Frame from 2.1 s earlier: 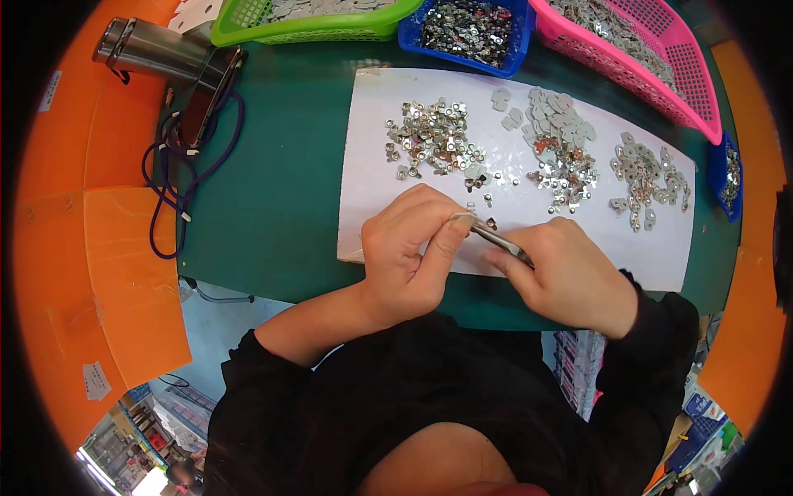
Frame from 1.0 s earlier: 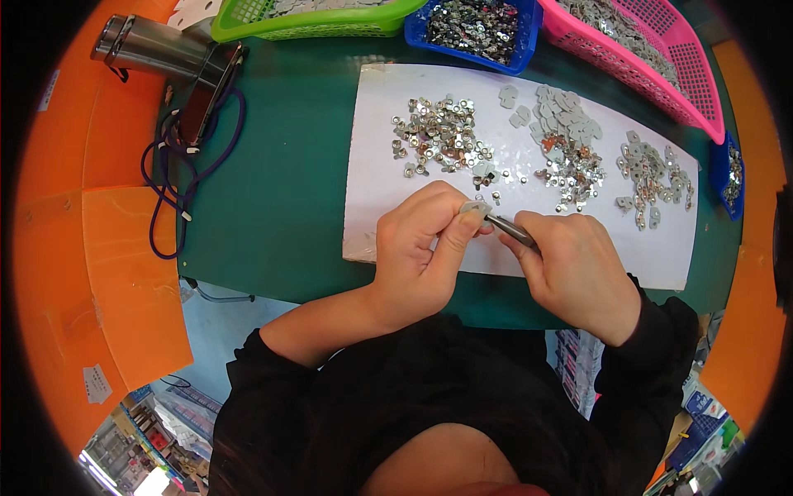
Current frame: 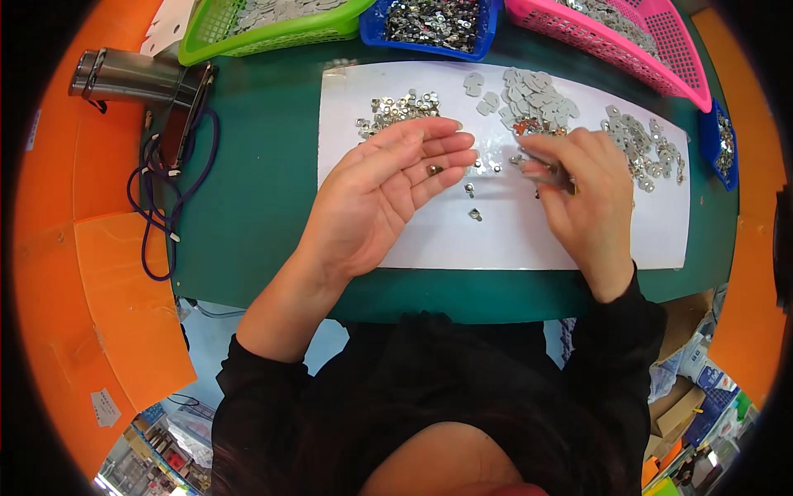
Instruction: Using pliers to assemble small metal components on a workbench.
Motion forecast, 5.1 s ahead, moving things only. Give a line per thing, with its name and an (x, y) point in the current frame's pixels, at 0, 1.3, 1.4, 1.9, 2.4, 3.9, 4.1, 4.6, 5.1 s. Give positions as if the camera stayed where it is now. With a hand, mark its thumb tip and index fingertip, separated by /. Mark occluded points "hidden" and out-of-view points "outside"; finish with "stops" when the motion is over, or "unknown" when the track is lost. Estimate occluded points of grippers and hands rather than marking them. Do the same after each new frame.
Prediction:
yellow-handled needle-nose pliers: (561, 177) (537, 119) (525, 127) (531, 121) (519, 214) (551, 183) (552, 191) (503, 238) (548, 213)
small flat gray plate: (488, 104) hidden hidden (482, 160) (430, 140) (464, 177) (470, 184) (466, 177) (479, 195)
small metal clip: (434, 170) (419, 163) (420, 162) (431, 174) (443, 187) (474, 175) (475, 178) hidden hidden
left hand: (408, 125)/(446, 121) (402, 123)/(435, 116) (400, 123)/(433, 114) (450, 155)/(474, 157) (400, 124)/(445, 140) (455, 179)/(483, 149) (459, 188)/(485, 151) (457, 193)/(459, 126) (471, 201)/(481, 135)
right hand: (545, 165)/(539, 142) (540, 129)/(527, 104) (536, 132)/(525, 110) (499, 150)/(506, 138) (477, 190)/(471, 173) (494, 177)/(490, 168) (496, 177)/(491, 170) (490, 192)/(487, 170) (495, 205)/(501, 183)

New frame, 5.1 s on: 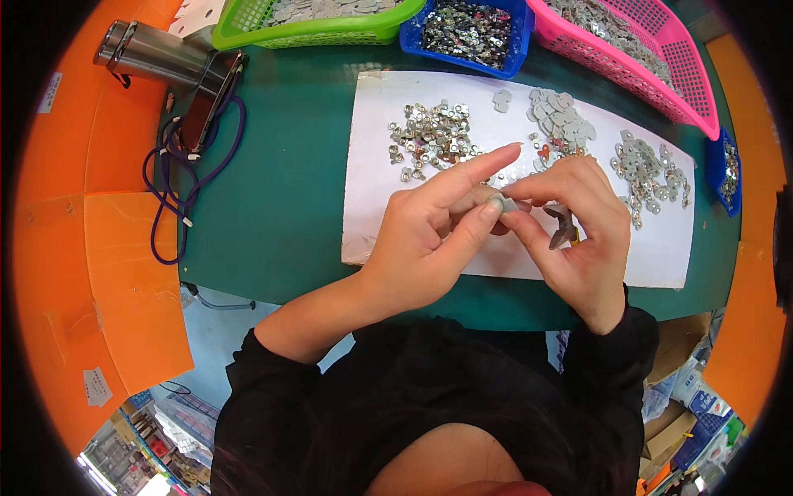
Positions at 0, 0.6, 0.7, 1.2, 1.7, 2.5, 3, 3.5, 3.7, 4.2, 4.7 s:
yellow-handled needle-nose pliers: (565, 226) (564, 226) (551, 228) (550, 222) (547, 224) (537, 229) (535, 231) (537, 232) (535, 234) (548, 251) (558, 259)
small flat gray plate: (503, 205) (487, 188) (488, 195) (498, 202) (500, 211) (498, 213) (495, 214) (496, 212) (498, 215) stops
left hand: (496, 209)/(509, 148) (474, 185)/(482, 170) (475, 191)/(483, 172) (484, 205)/(499, 187) (489, 215)/(502, 200) (489, 212)/(498, 203) (487, 214)/(495, 208) (487, 209)/(497, 201) (490, 212)/(499, 205) (459, 241)/(508, 214) (484, 220)/(500, 206)
right hand: (516, 215)/(524, 195) (532, 217)/(547, 213) (533, 225)/(549, 221) (534, 227)/(555, 219) (534, 230)/(558, 227) (526, 235)/(548, 233) (525, 239)/(541, 235) (522, 239)/(534, 237) (523, 241)/(536, 239) (525, 261)/(545, 277) (539, 278)/(566, 308)

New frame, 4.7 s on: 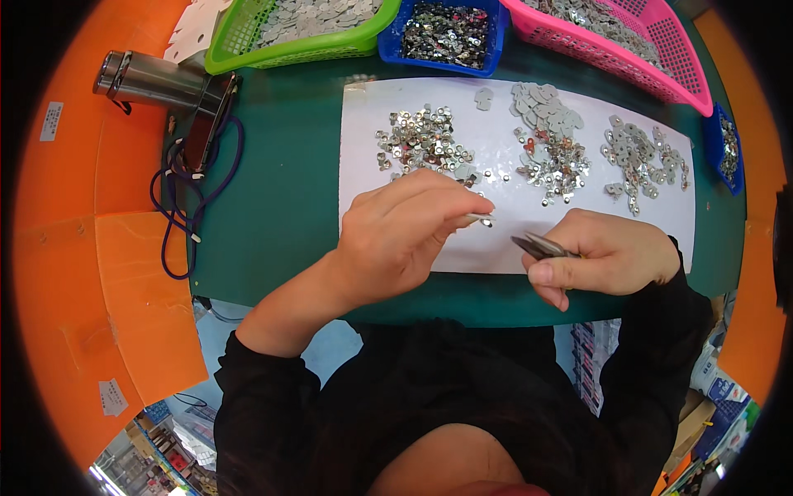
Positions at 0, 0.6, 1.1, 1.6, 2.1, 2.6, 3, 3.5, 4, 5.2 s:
yellow-handled needle-nose pliers: (549, 252) (528, 238) (520, 228) (519, 220) (514, 218) (508, 214) (516, 212) (558, 153) (549, 168) (546, 168)
small flat gray plate: (480, 217) (481, 221) (474, 201) (472, 202) (466, 202) (461, 198) (466, 193) (440, 163) (474, 190) (486, 217)
small shiny metal fitting: hidden hidden hidden hidden hidden hidden hidden hidden (487, 186) (491, 213)
left hand: (469, 218)/(483, 203) (465, 216)/(478, 215) (462, 202)/(467, 203) (460, 200)/(466, 207) (461, 203)/(465, 207) (454, 198)/(461, 203) (456, 188)/(466, 187) (427, 150)/(447, 143) (467, 193)/(471, 170) (475, 223)/(470, 197)
right hand: (528, 272)/(562, 301) (509, 263)/(549, 284) (515, 238)/(532, 238) (506, 228)/(528, 225) (510, 221)/(528, 215) (507, 221)/(518, 210) (525, 209)/(527, 195) (563, 154)/(546, 135) (500, 176)/(502, 174) (485, 210)/(493, 207)

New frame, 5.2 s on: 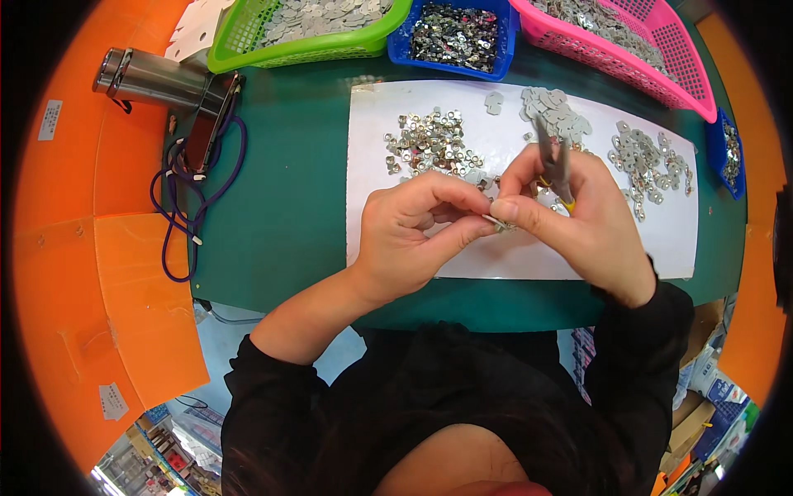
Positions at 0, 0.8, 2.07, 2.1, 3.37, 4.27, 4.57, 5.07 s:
yellow-handled needle-nose pliers: (558, 176) (565, 216) (541, 218) (541, 219) (529, 249) (539, 240) (530, 244) (530, 246)
small flat gray plate: (497, 223) (484, 214) (489, 225) (489, 225) (482, 238) stops
small shiny metal fitting: (502, 219) (485, 209) (496, 216) (496, 216) hidden hidden hidden hidden
left hand: (485, 229)/(481, 203) (478, 217)/(485, 194) (477, 224)/(485, 208) (477, 224)/(485, 209) (468, 228)/(463, 237) (472, 219)/(465, 237) (475, 225)/(467, 241) (476, 227)/(470, 241)
right hand: (497, 217)/(505, 213) (503, 214)/(508, 204) (548, 208)/(549, 196) (548, 206)/(550, 196) (508, 274)/(552, 299) (529, 250)/(550, 247) (524, 253)/(545, 249) (523, 252)/(550, 249)

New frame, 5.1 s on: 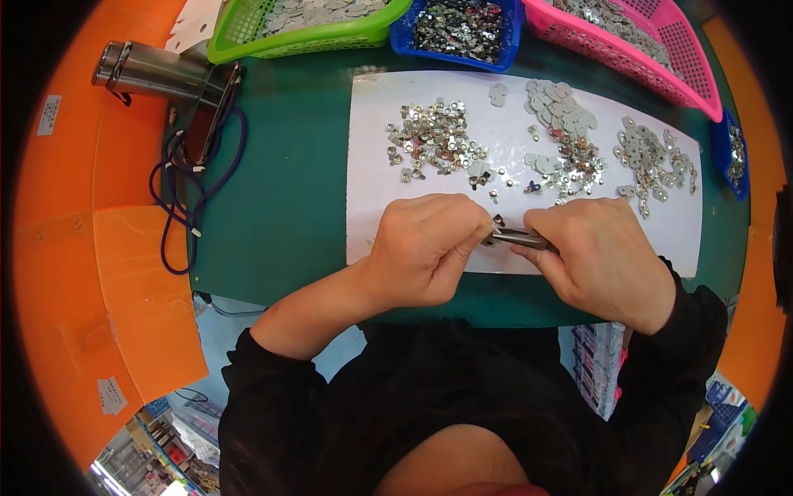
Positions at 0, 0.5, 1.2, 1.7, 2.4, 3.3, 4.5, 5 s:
yellow-handled needle-nose pliers: (534, 241) (529, 230) (565, 248) (582, 256) (584, 239) (584, 246) (570, 233) (547, 241)
small flat gray plate: (489, 232) (483, 223) (500, 226) (509, 222) (510, 249) (509, 254) (501, 230) (496, 225)
left hand: (479, 220)/(473, 234) (468, 211)/(467, 230) (493, 229)/(491, 236) (501, 229)/(502, 229) (488, 238)/(502, 230) (492, 244)/(501, 235) (493, 217)/(498, 229) (486, 214)/(484, 224)
right hand: (527, 246)/(554, 244) (535, 237)/(549, 230) (516, 232)/(531, 225) (517, 237)/(528, 228) (521, 239)/(525, 232) (523, 246)/(528, 239) (529, 241)/(538, 228) (532, 250)/(554, 243)

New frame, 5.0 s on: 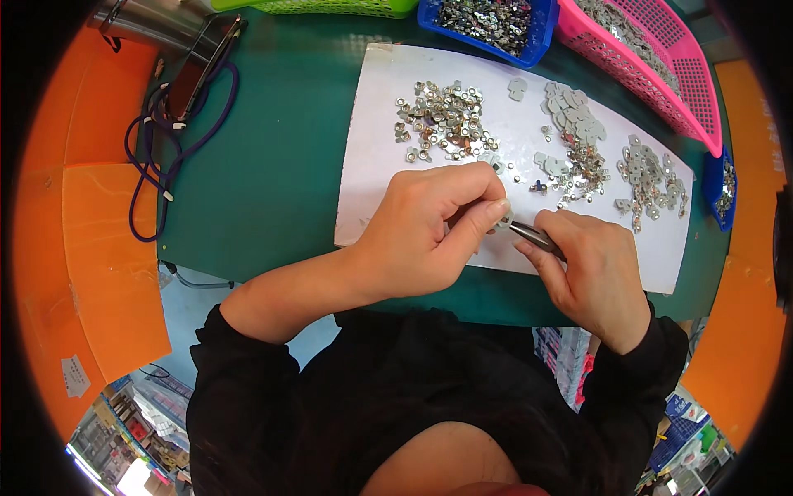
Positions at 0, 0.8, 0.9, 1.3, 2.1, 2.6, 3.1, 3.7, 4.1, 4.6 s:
yellow-handled needle-nose pliers: (545, 242) (542, 231) (543, 231) (532, 234) (658, 212) (677, 277) (599, 251) (580, 222) (568, 242) (591, 214)
small flat gray plate: hidden hidden hidden hidden (543, 158) (543, 158) (543, 158) (530, 166) (471, 147) (475, 154)
right hand: (530, 248)/(551, 244) (538, 237)/(554, 229) (539, 237)/(554, 229) (527, 241)/(545, 236) (655, 209)/(664, 213) (676, 256)/(677, 247) (596, 214)/(597, 196) (554, 185)/(558, 174) (553, 208)/(548, 190) (569, 200)/(567, 179)

